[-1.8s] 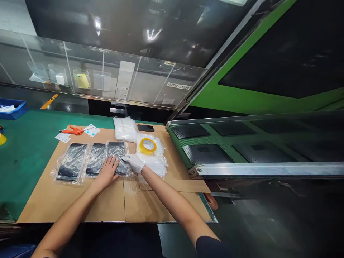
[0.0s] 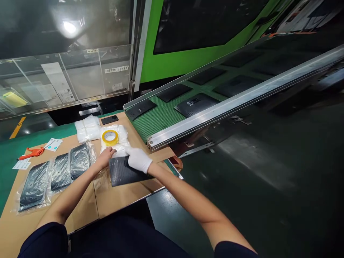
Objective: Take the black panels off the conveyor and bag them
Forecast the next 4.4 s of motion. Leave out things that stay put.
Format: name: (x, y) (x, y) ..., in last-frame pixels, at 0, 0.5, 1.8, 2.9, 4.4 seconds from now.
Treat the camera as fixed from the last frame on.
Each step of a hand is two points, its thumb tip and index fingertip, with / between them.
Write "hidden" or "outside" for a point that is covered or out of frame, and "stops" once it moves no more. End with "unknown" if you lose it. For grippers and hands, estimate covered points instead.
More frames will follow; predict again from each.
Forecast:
black perforated panel: (128, 171) (139, 177) (135, 188) (133, 184) (107, 138)
clear plastic bag: (118, 151) (121, 169) (122, 169) (120, 167) (108, 165)
left hand: (116, 158)/(117, 153) (118, 173)/(119, 167) (121, 165)/(119, 169) (113, 168)/(118, 162) (102, 156)/(105, 158)
right hand: (130, 158)/(127, 157) (141, 167)/(137, 167) (131, 172)/(137, 178) (130, 168)/(135, 175) (114, 157)/(116, 150)

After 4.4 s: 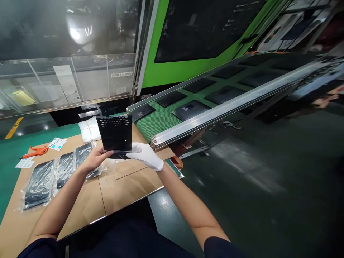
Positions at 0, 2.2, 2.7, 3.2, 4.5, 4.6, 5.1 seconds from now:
black perforated panel: (116, 136) hidden (40, 181) (39, 184) stops
black perforated panel: (141, 113) (141, 113) (141, 113) (141, 113) (141, 115) (135, 119) (106, 163)
clear plastic bag: (118, 162) hidden (40, 183) (39, 185) stops
left hand: (114, 152)/(115, 155) (33, 185)/(28, 184) (27, 186)/(27, 186) (33, 183)/(22, 176) (72, 164)/(70, 156) (82, 158)/(92, 153) (81, 153)/(112, 149)

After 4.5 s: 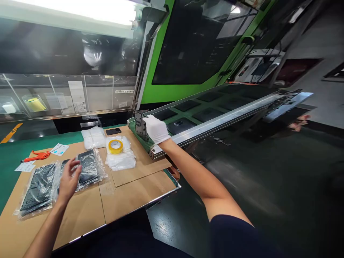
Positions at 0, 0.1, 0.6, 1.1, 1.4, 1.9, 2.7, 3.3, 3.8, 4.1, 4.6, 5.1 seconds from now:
black perforated panel: (141, 126) (136, 129) (109, 168) (113, 166) stops
left hand: (80, 165)/(76, 158) (91, 158)/(98, 156) (90, 154)/(118, 152) (91, 157)/(112, 153) (91, 159)/(110, 152) (87, 160)/(108, 151) (90, 161)/(109, 153) (92, 159)/(110, 151) (92, 160)/(108, 151) (92, 159)/(108, 151) (91, 161)/(107, 153) (90, 162)/(107, 153)
right hand: (145, 121)/(142, 121) (143, 126)/(139, 125) (132, 179)/(125, 180) (122, 153)/(127, 143) (124, 152)/(129, 146) (125, 152)/(134, 146) (127, 149)/(133, 147) (126, 149)/(131, 148) (126, 151)/(131, 149) (124, 152)/(130, 145) (123, 153)/(130, 147) (123, 153)/(130, 149)

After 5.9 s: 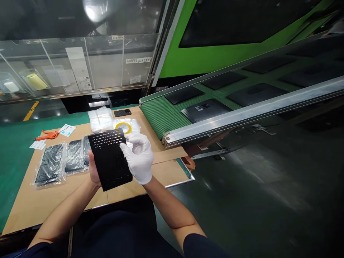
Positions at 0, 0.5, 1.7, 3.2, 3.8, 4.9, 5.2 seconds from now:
black perforated panel: (110, 160) (106, 155) (149, 170) (142, 167) (141, 166) (137, 157) (133, 143)
left hand: (88, 150)/(109, 142) (86, 145)/(112, 139) (124, 139)/(126, 140) (129, 149)/(127, 151) (129, 144)/(129, 145) (121, 147)/(130, 144) (121, 139)/(125, 138)
right hand: (122, 144)/(131, 142) (128, 143)/(134, 143) (153, 160)/(159, 169) (144, 158)/(150, 166) (144, 157)/(148, 165) (140, 147)/(141, 155) (144, 149)/(142, 157)

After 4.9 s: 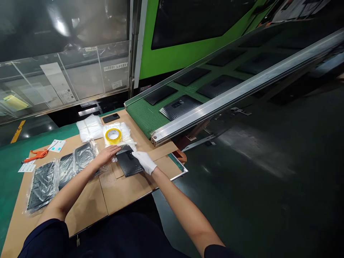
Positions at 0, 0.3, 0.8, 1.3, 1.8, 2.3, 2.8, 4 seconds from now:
black perforated panel: (129, 161) (124, 147) (120, 129) (115, 135) (117, 139) (116, 160) (114, 159) (103, 184)
clear plastic bag: (124, 150) (123, 153) (122, 155) (118, 160) (117, 161) (116, 164) (115, 160) (106, 186)
left hand: (113, 154)/(121, 149) (111, 146)/(116, 144) (114, 145)/(114, 150) (104, 143)/(104, 153) (101, 142)/(106, 149) (103, 141)/(111, 142) (99, 142)/(104, 144) (90, 158)/(91, 165)
right hand: (131, 151)/(133, 158) (134, 153)/(134, 160) (129, 145)/(131, 137) (130, 144)/(132, 144) (127, 143)/(130, 145) (128, 142)/(132, 144) (122, 142)/(126, 143) (105, 156)/(113, 160)

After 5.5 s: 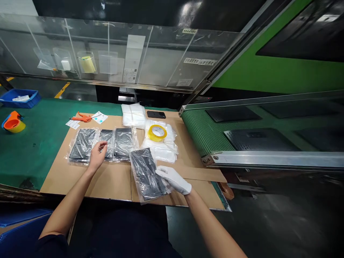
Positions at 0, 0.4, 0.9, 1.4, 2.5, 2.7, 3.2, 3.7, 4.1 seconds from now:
black perforated panel: (82, 144) (82, 144) (84, 142) (80, 133) (104, 138) (104, 148) (89, 146) (85, 144) (84, 143)
black perforated panel: (147, 174) (156, 177) (154, 177) (155, 177) (107, 142) (106, 151) (91, 148) (85, 146) (84, 144)
clear plastic bag: (82, 145) (82, 145) (84, 143) (80, 134) (102, 138) (103, 148) (89, 147) (85, 145) (84, 143)
clear plastic bag: (148, 176) (157, 178) (155, 178) (155, 178) (107, 143) (106, 152) (90, 150) (85, 146) (84, 145)
left hand: (107, 145)/(108, 143) (92, 143)/(89, 137) (92, 147)/(86, 139) (82, 139)/(76, 133) unknown
right hand: (154, 170)/(160, 176) (164, 175)/(169, 182) (161, 175)/(167, 182) (162, 175)/(168, 183) (106, 156)/(108, 156) (111, 147)/(111, 141) (97, 146)/(106, 147) unknown

